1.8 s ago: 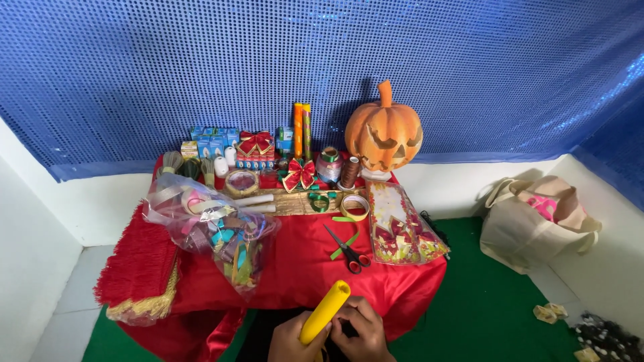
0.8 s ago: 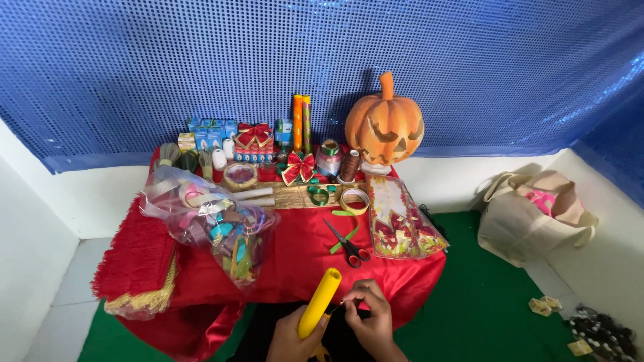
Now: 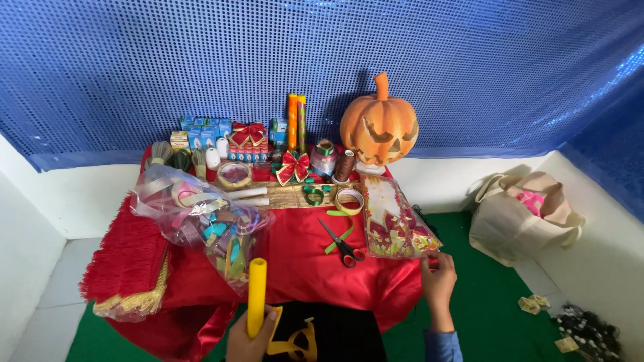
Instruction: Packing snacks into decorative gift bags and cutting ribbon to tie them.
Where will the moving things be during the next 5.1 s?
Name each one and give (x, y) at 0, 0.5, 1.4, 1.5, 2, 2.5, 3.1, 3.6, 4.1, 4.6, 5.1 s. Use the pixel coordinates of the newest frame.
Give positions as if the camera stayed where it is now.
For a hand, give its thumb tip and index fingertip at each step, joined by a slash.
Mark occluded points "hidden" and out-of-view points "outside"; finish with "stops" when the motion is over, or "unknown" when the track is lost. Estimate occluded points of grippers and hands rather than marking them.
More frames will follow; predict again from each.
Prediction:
yellow tube: (257, 297) (254, 298) (284, 295) (292, 299) (307, 304) (301, 302) (294, 298) (294, 301) (287, 290) stops
yellow ribbon: (288, 346) (284, 349) (303, 342) (308, 341) (315, 346) (312, 345) (311, 341) (312, 341) (307, 341) stops
black and red scissors: (342, 246) (342, 246) (342, 246) (342, 246) (342, 246) (342, 246) (345, 249) (354, 255) (350, 264) (342, 328) (339, 332)
left hand: (274, 317)/(272, 315) (271, 319)/(270, 317) (298, 318)/(299, 315) (304, 324)/(304, 318) (317, 336)/(315, 327) (314, 332)/(312, 325) (309, 322)/(308, 322) (311, 323)/(309, 323) (303, 312)/(305, 308) (303, 309)/(305, 311) (308, 314)/(308, 315)
right hand: (424, 258)/(427, 255) (413, 256)/(415, 252) (340, 303)/(333, 290) (329, 311)/(321, 299) (320, 322)/(320, 321) (322, 316)/(321, 317) (352, 270)/(356, 259) (353, 275)/(365, 274) (353, 285)/(356, 266) outside/(342, 340) outside/(340, 344)

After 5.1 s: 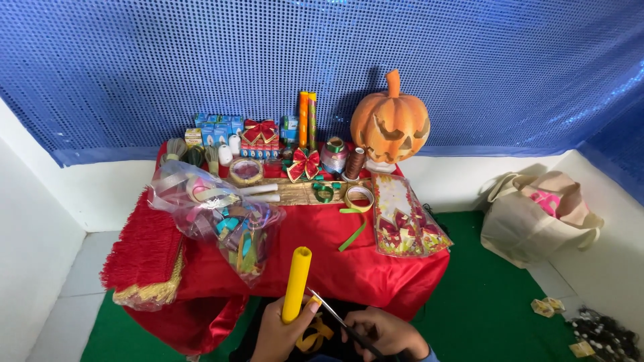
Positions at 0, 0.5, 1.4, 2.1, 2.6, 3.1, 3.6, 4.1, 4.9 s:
yellow tube: (297, 284) (293, 282) (289, 281) (261, 285) (253, 286) (259, 286) (288, 270) (302, 273) (305, 277)
yellow ribbon: (313, 337) (310, 340) (307, 340) (297, 341) (293, 341) (296, 343) (308, 331) (316, 331) (317, 334)
black and red scissors: (347, 327) (347, 327) (356, 309) (366, 258) (372, 256) (367, 249) (366, 239) (367, 245) (370, 252)
left hand: (316, 308)/(316, 309) (313, 304)/(313, 306) (309, 301)/(308, 304) (280, 307)/(279, 307) (271, 306)/(271, 306) (276, 307)/(275, 308) (303, 292)/(305, 290) (319, 298)/(321, 294) (319, 304)/(320, 295)
right hand: outside/(347, 339) (359, 353)/(346, 339) (375, 341)/(354, 327) (370, 278)/(381, 262) (366, 275)/(379, 274) (363, 269)/(376, 270) (369, 263)/(376, 262) (375, 255)/(383, 246) (372, 272)/(382, 254)

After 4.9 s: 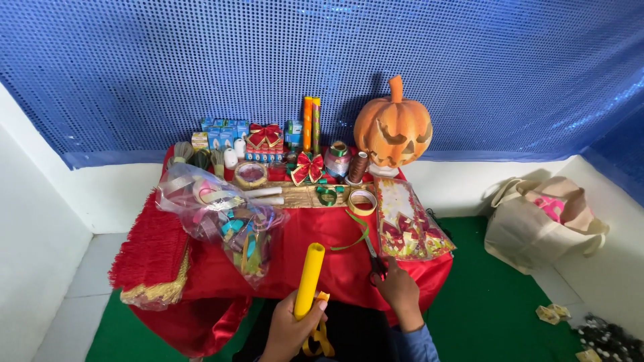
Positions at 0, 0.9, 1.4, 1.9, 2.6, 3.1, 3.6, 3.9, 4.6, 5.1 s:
yellow tube: (309, 280) (310, 282) (310, 284) (313, 287) (309, 288) (293, 287) (314, 305) (327, 310) (325, 301) (302, 288)
yellow ribbon: (320, 337) (318, 340) (319, 341) (320, 344) (322, 345) (319, 338) (325, 344) (329, 351) (329, 348) (321, 346)
black and red scissors: (373, 256) (393, 293) (374, 320) (371, 335) (369, 335) (376, 331) (367, 283) (360, 293) (370, 291) (359, 327)
left hand: (322, 306)/(323, 298) (323, 307)/(325, 303) (324, 309)/(326, 307) (329, 317)/(331, 288) (328, 312)/(334, 312) (321, 311)/(316, 314) (330, 324)/(330, 312) (338, 333)/(330, 280) (340, 326)/(335, 323) (325, 313)/(326, 312)
right hand: (375, 276)/(386, 258) (435, 325)/(387, 318) (402, 360)/(373, 342) outside/(376, 358) outside/(378, 358) outside/(379, 354) (360, 308)/(352, 302) (348, 321)/(343, 311) (353, 316)/(353, 312) outside/(358, 343)

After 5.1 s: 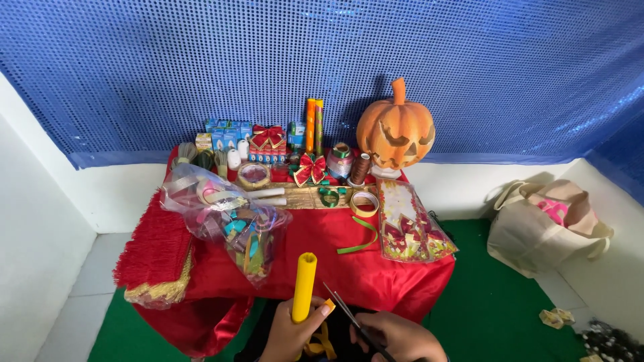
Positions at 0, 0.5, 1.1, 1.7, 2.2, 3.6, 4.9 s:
right hand: outside/(357, 341) outside/(361, 346) outside/(362, 346) (372, 359)/(357, 344) (365, 354)/(354, 349) (359, 347)/(351, 346) (363, 355)/(355, 348)

